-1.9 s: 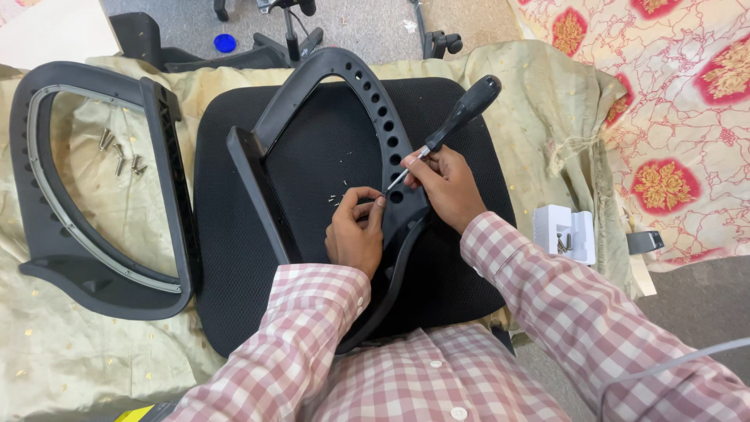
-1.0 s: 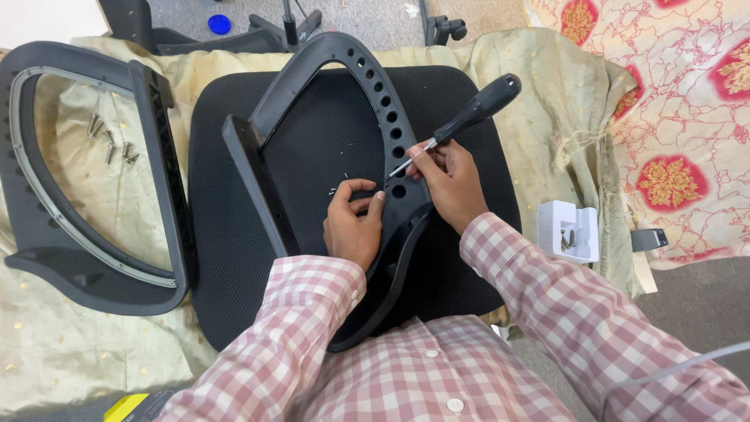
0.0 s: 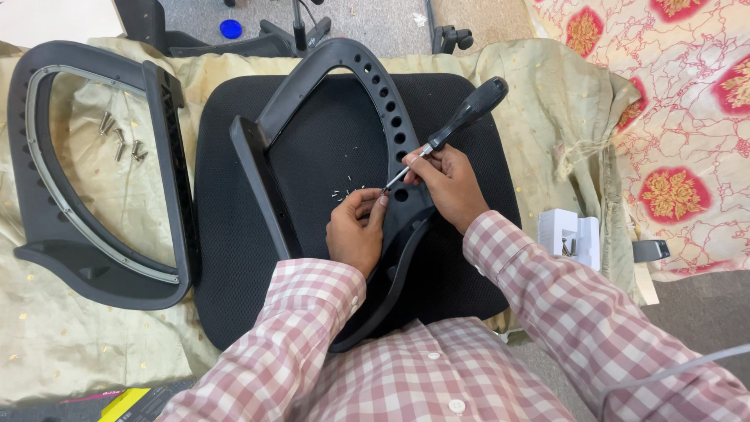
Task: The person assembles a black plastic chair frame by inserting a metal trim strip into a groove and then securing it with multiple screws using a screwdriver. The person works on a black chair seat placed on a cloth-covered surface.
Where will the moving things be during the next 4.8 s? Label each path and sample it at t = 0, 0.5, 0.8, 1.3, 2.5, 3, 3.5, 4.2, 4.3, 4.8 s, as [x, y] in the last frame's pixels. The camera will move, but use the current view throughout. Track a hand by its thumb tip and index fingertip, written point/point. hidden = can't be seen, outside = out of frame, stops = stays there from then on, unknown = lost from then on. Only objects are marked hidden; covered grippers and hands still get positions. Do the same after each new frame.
black-handled screwdriver: [457, 122] [440, 110] [411, 119] [404, 110] [399, 123] [399, 124] [403, 127] [411, 140] [413, 139] [414, 133]
right hand: [411, 158]/[407, 162] [401, 162]/[403, 165] [387, 174]/[394, 167] [379, 160]/[380, 127] [378, 163]/[386, 140] [377, 163]/[386, 143] [381, 164]/[390, 144] [390, 174]/[392, 158] [392, 174]/[393, 158] [396, 170]/[412, 89]

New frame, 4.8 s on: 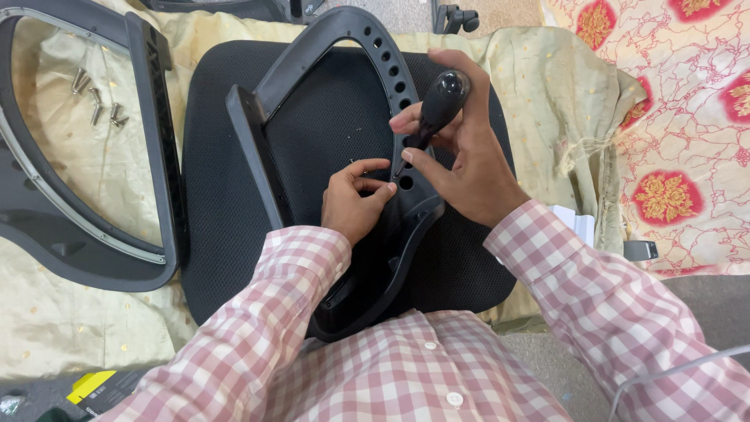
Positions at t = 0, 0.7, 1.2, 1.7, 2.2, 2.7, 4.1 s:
black-handled screwdriver: [434, 115] [414, 128] [412, 113] [393, 113] [389, 105] [414, 115] [422, 122]
right hand: [408, 153]/[440, 65] [431, 138]/[426, 81] [422, 121]/[429, 85] [392, 125]/[397, 89] [376, 106]/[403, 88] [411, 71]/[399, 81] [441, 69]/[418, 98]

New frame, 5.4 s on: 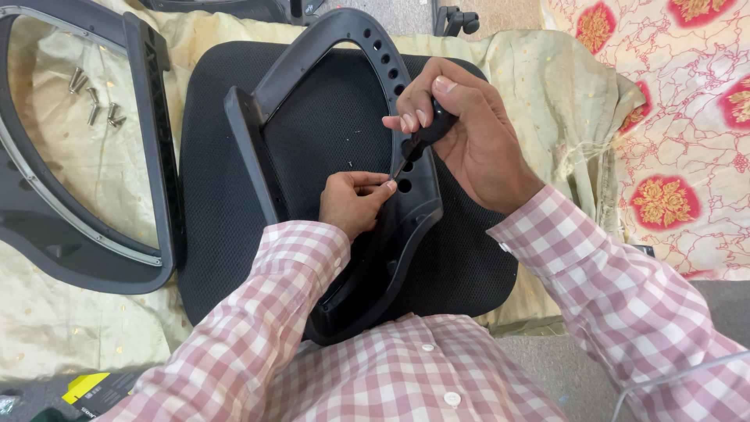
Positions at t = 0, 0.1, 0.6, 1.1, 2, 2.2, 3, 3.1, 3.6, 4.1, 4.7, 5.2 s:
black-handled screwdriver: [427, 134] [427, 134] [427, 137] [391, 123] [401, 120] [404, 130] [401, 130] [400, 131] [399, 123] stops
right hand: [443, 83]/[431, 119] [443, 85]/[429, 121] [437, 88]/[436, 143] [399, 98]/[369, 111] [417, 77]/[380, 93] [403, 93]/[399, 93] [394, 103]/[401, 92] [395, 104]/[401, 93] [415, 130]/[392, 91] [413, 141]/[400, 115] [389, 138]/[392, 103] [381, 126]/[402, 96]

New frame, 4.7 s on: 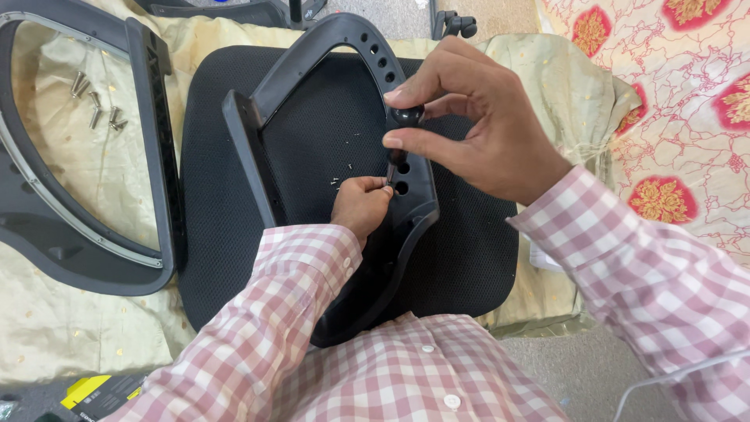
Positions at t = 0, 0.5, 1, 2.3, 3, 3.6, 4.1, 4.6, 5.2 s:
black-handled screwdriver: [402, 124] [398, 121] [389, 126] [403, 123] [413, 112] [446, 97] [470, 90] [482, 77] [493, 70]
small screw: hidden hidden hidden hidden hidden hidden [383, 152] [384, 138] [386, 134]
left hand: [390, 187]/[398, 188] [389, 186]/[396, 187] [390, 187]/[391, 184] [389, 189]/[391, 186] [373, 212]/[371, 206] [363, 188]/[360, 170] [378, 149]/[375, 146] [379, 142]/[380, 139] [379, 136]/[384, 134]
right hand: [390, 138]/[393, 103] [382, 126]/[403, 97] [379, 153]/[395, 102] [394, 140]/[393, 86] [411, 114]/[433, 71] [446, 94]/[484, 50] [476, 81]/[524, 40] [505, 58]/[557, 15] [525, 50]/[570, 15]

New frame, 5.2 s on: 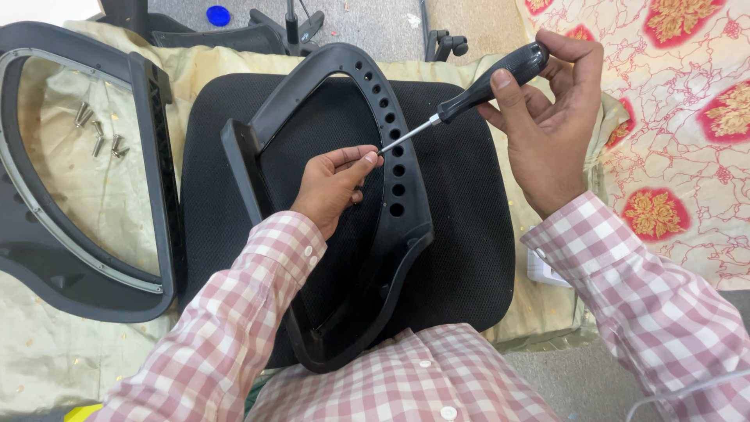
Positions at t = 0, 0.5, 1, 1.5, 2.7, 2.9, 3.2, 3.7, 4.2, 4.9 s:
black-handled screwdriver: [475, 94] [478, 88] [472, 84] [469, 87] [438, 48] [422, 51] [413, 50] [409, 53] [393, 54] [350, 69]
small screw: [380, 154] [381, 152] [378, 153] [377, 155] [380, 135] stops
left hand: [373, 156]/[378, 154] [376, 158]/[381, 154] [370, 153]/[378, 161] [367, 155]/[375, 161] [380, 142]/[380, 140] [381, 142]/[382, 141] [384, 142]/[383, 146] [383, 140]/[382, 142] stops
right hand: [501, 76]/[540, 43] [502, 72]/[540, 36] [498, 77]/[527, 26] [498, 80]/[525, 33] [433, 69]/outside [416, 71]/outside [410, 75]/[441, 1] [403, 80]/[430, 6] [391, 78]/[402, 7] [355, 71]/[345, 34]

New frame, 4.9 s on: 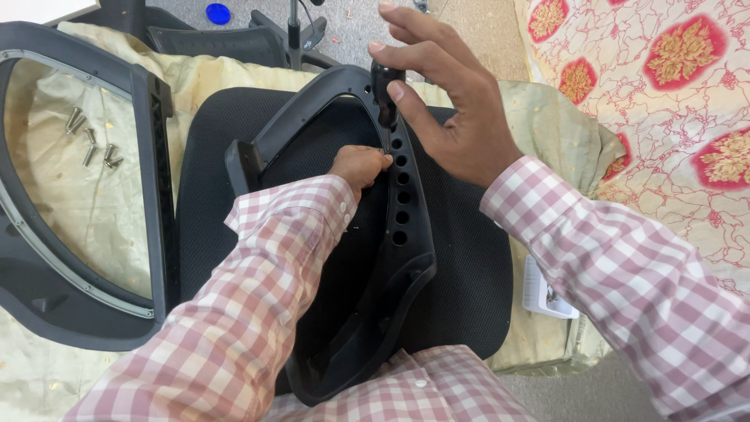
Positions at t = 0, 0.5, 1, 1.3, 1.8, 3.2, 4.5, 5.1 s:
black-handled screwdriver: [386, 94] [383, 99] [390, 94] [393, 95] [401, 92] [401, 88] [392, 90] [380, 93]
right hand: [389, 95]/[385, 59] [374, 80]/[394, 59] [392, 89]/[399, 57] [403, 80]/[410, 62] [387, 66]/[402, 46] [412, 53]/[409, 44] [400, 69]/[399, 47] [387, 82]/[394, 62]

